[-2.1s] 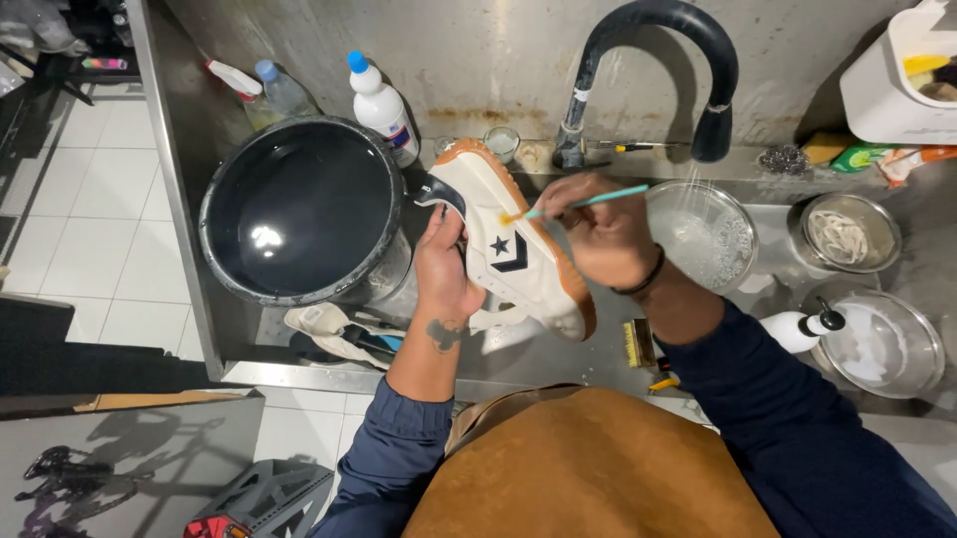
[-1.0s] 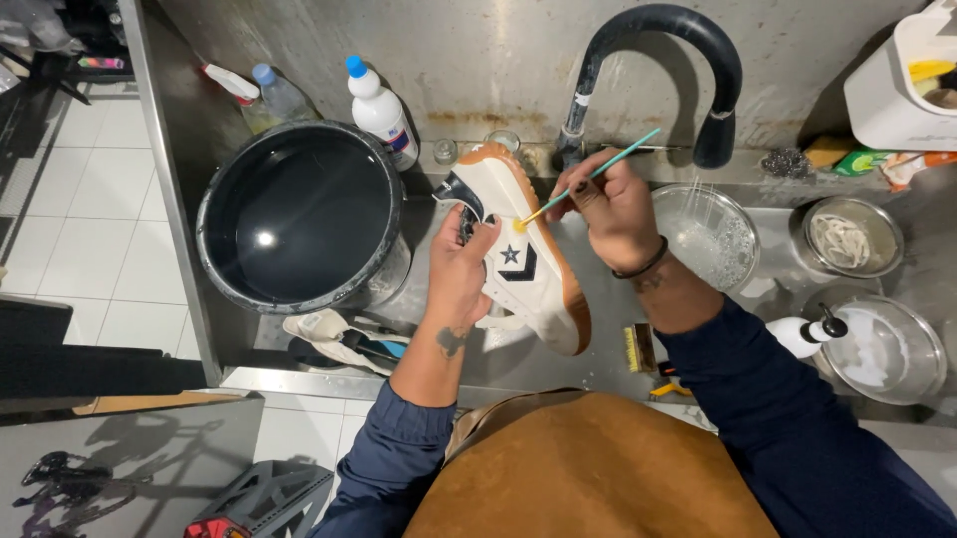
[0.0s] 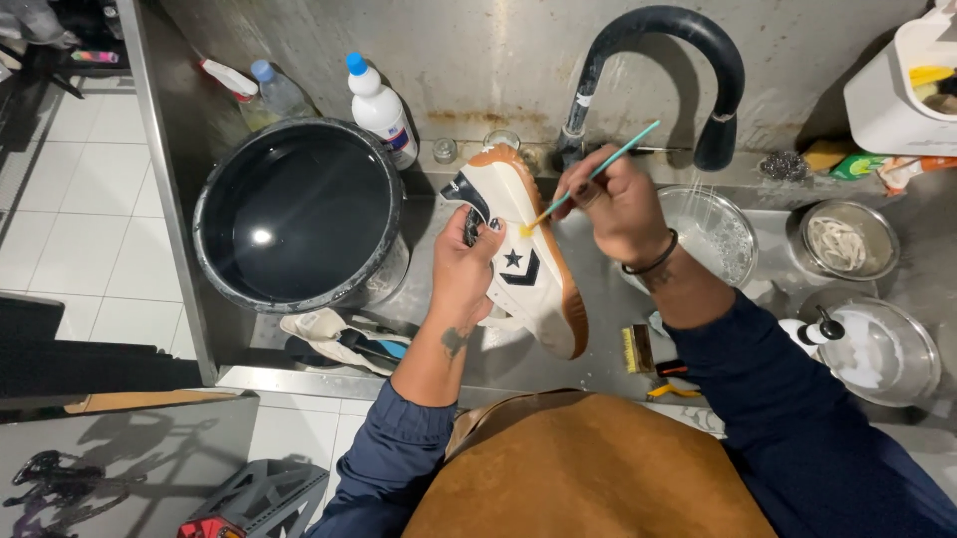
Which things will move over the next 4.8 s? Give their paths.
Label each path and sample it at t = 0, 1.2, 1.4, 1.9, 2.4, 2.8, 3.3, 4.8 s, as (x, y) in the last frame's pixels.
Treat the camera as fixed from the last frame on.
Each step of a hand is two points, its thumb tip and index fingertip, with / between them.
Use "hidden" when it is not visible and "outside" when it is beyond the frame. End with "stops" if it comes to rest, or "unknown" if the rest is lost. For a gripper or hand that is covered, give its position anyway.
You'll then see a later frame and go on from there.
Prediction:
white sneaker with black star logo and gum sole: (522, 257) (510, 237) (499, 222) (476, 194) (477, 194) (474, 209) (503, 210) (507, 155)
thin teal paintbrush with yellow bristles: (591, 176) (567, 169) (601, 131) (525, 145) (570, 142) (548, 177) (644, 187) (635, 193)
left hand: (498, 222)/(493, 209) (484, 203)/(481, 195) (472, 194)/(466, 189) (443, 170)/(442, 171) (432, 152)/(437, 158) (422, 158)/(418, 175) (429, 180)/(453, 180) (431, 170)/(475, 207)
right hand: (574, 179)/(573, 183) (540, 174)/(546, 181) (590, 129)/(588, 133) (519, 147)/(518, 144) (557, 138)/(557, 147) (525, 182)/(527, 192) (646, 176)/(640, 182) (649, 186)/(643, 190)

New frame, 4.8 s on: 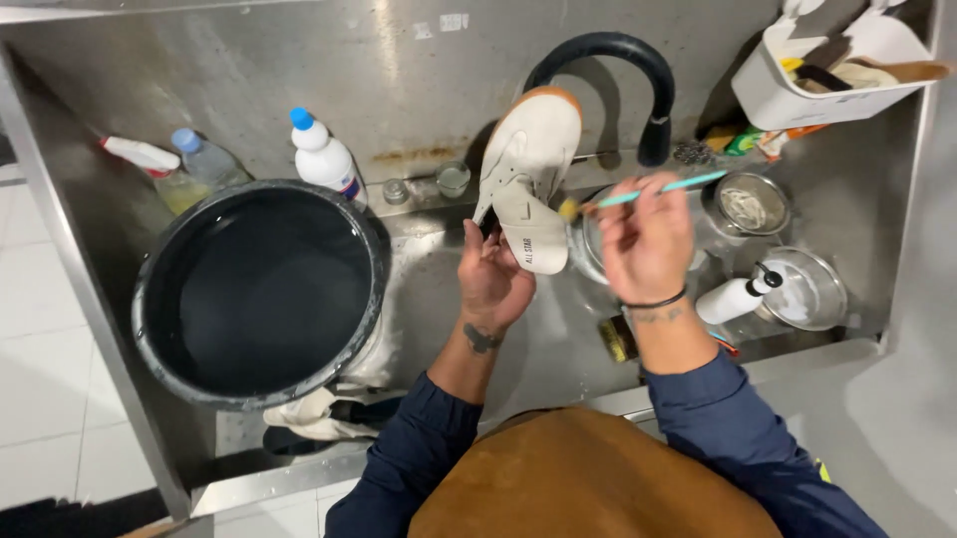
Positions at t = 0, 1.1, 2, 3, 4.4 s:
white sneaker with black star logo and gum sole: (529, 179) (584, 179) (633, 194) (469, 228) (507, 175)
thin teal paintbrush with yellow bristles: (643, 193) (696, 206) (714, 219) (545, 134) (638, 139)
left hand: (451, 207)/(507, 235) (556, 195)/(580, 203) (562, 207)/(618, 187) (467, 263)/(463, 245) (526, 250)/(501, 195)
right hand: (658, 184)/(648, 189) (700, 205)/(697, 203) (690, 216)/(695, 225) (531, 136)/(533, 135) (631, 135)/(628, 137)

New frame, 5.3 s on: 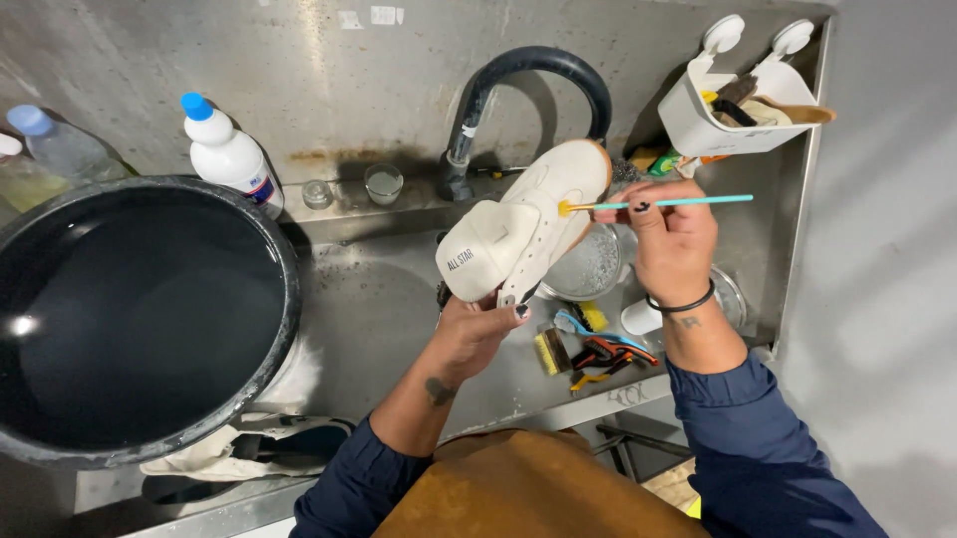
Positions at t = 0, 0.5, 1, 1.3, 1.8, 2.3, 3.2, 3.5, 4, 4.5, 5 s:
white sneaker with black star logo and gum sole: (526, 227) (521, 230) (520, 236) (519, 237) (526, 233) (522, 234) (518, 235) (516, 235) (519, 238) (524, 244) (526, 248)
thin teal paintbrush with yellow bristles: (655, 203) (652, 196) (647, 204) (629, 214) (593, 243) (599, 239) (589, 237) (606, 221) (598, 225) (589, 236) (592, 239)
left hand: (529, 312)/(520, 251) (522, 311)/(514, 254) (516, 299)/(511, 251) (508, 284)/(511, 245) (499, 261)/(508, 236) (500, 267)/(511, 254) (502, 259)/(511, 253) (507, 259)/(515, 253) (509, 264)/(505, 252) stops
right hand: (632, 194)/(631, 204) (629, 188)/(626, 202) (629, 196)/(623, 206) (603, 208)/(603, 220) (569, 239)/(568, 251) (578, 236)/(573, 247) (572, 235)/(574, 243) (593, 213)/(593, 226) (582, 215)/(581, 234) (574, 228)/(577, 243) (573, 234)/(574, 249)

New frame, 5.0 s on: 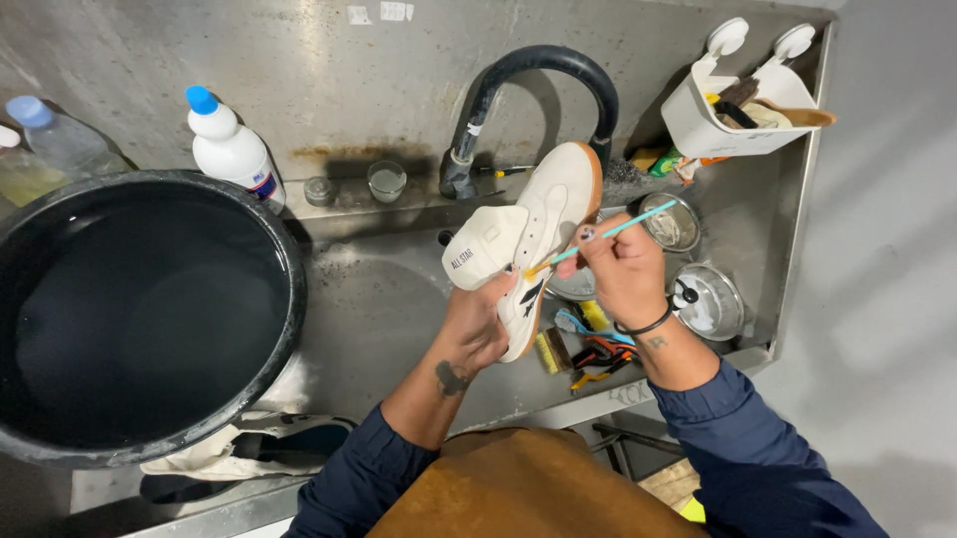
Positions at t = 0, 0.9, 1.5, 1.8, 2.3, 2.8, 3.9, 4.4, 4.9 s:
thin teal paintbrush with yellow bristles: (603, 236) (590, 245) (602, 235) (588, 247) (594, 244) (612, 232) (614, 247) (590, 267) (591, 262)
left hand: (521, 255)/(512, 245) (517, 253)/(509, 244) (512, 267)/(512, 255) (519, 257)/(521, 244) (510, 246)/(533, 244) (526, 269)/(529, 238) (511, 274)/(525, 252) (516, 267)/(529, 247) (507, 266)/(517, 241)
right hand: (584, 231)/(584, 247) (574, 241)/(573, 252) (583, 231)/(581, 244) (571, 241)/(568, 254) (579, 241)/(580, 252) (597, 224)/(593, 234) (593, 247)/(590, 257) (574, 267)/(569, 277) (578, 261)/(576, 270)

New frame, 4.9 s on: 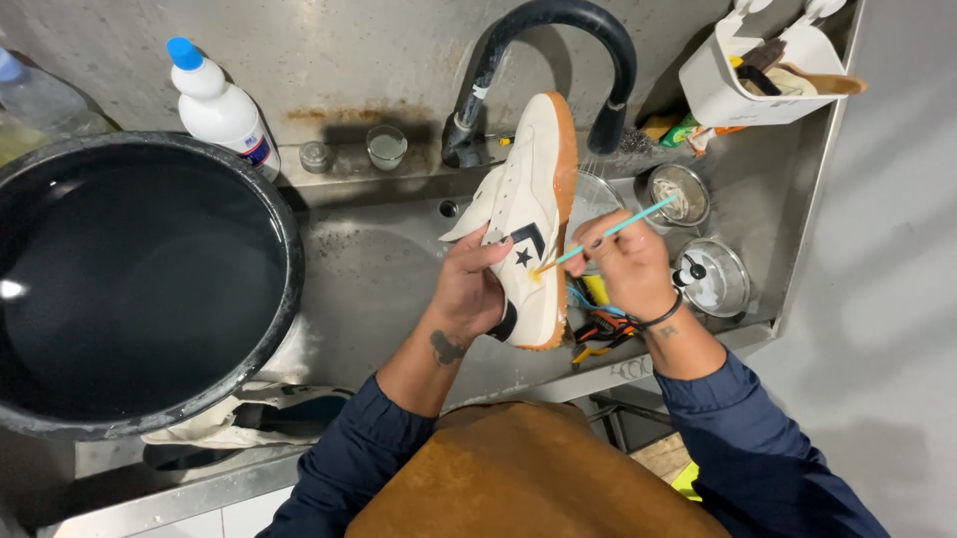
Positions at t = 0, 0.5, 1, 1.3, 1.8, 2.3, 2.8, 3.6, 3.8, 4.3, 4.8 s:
white sneaker with black star logo and gum sole: (529, 224) (525, 218) (520, 212) (524, 214) (522, 207) (456, 229) (369, 233) (453, 178) (478, 190) (509, 210) (510, 222)
thin teal paintbrush with yellow bristles: (603, 236) (615, 228) (612, 236) (597, 241) (587, 225) (573, 162) (413, 147) (546, 206) (570, 210) (589, 231) (589, 230)
left hand: (514, 239)/(525, 213) (510, 228)/(522, 209) (502, 221)/(518, 207) (490, 215)/(519, 208) (480, 214)/(519, 206) (424, 231)/(458, 218) (348, 243)/(369, 233) (426, 193)/(452, 164) (446, 205)/(476, 180) (468, 206)/(509, 195) (474, 213)/(512, 216)
right hand: (590, 235)/(587, 245) (601, 228)/(596, 235) (595, 239)/(589, 246) (577, 246)/(574, 249) (561, 224)/(558, 225) (561, 155)/(559, 165) (404, 148)/(399, 141) (540, 203)/(538, 206) (563, 208)/(559, 212) (578, 227)/(577, 230) (580, 226)/(575, 231)

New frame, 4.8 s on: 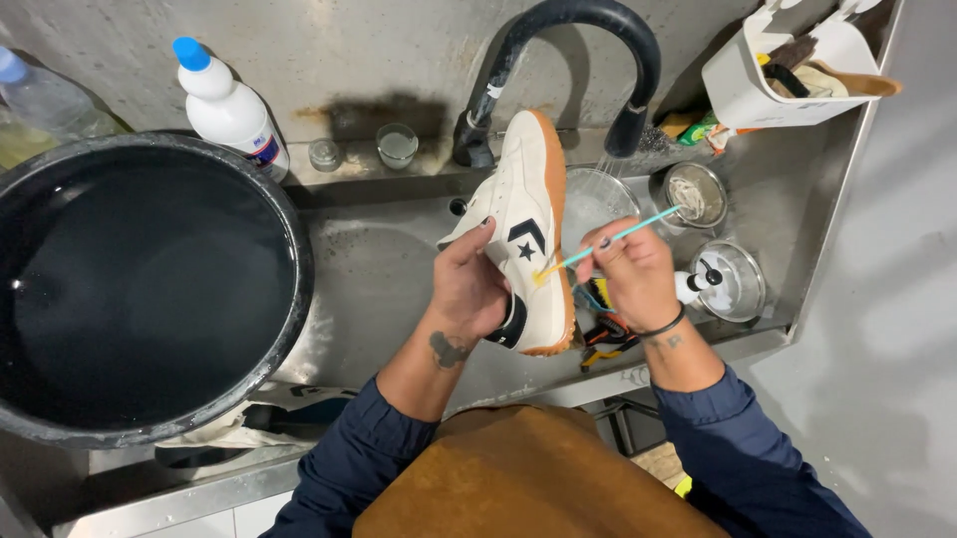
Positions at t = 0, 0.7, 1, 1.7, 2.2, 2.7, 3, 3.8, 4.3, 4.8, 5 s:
thin teal paintbrush with yellow bristles: (607, 242) (620, 232) (612, 244) (612, 251) (618, 248) (602, 256) (600, 263) (598, 265) (592, 264) (596, 256) (599, 260)
left hand: (488, 224)/(527, 226) (489, 221)/(531, 224) (490, 223)/(532, 225) (493, 222)/(541, 224) (489, 220)/(539, 220) (473, 216)/(519, 204) (479, 213)/(525, 200) (468, 216)/(523, 206) (475, 214)/(528, 203) (486, 216)/(540, 210) (494, 216)/(551, 211)
right hand: (598, 237)/(592, 242) (611, 235)/(606, 239) (605, 242)/(602, 246) (603, 250)/(599, 253) (614, 246)/(605, 247) (595, 253)/(590, 253) (584, 260)/(586, 256) (582, 266)/(584, 265) (579, 262)/(578, 263) (584, 256)/(581, 257) (589, 260)/(586, 263)

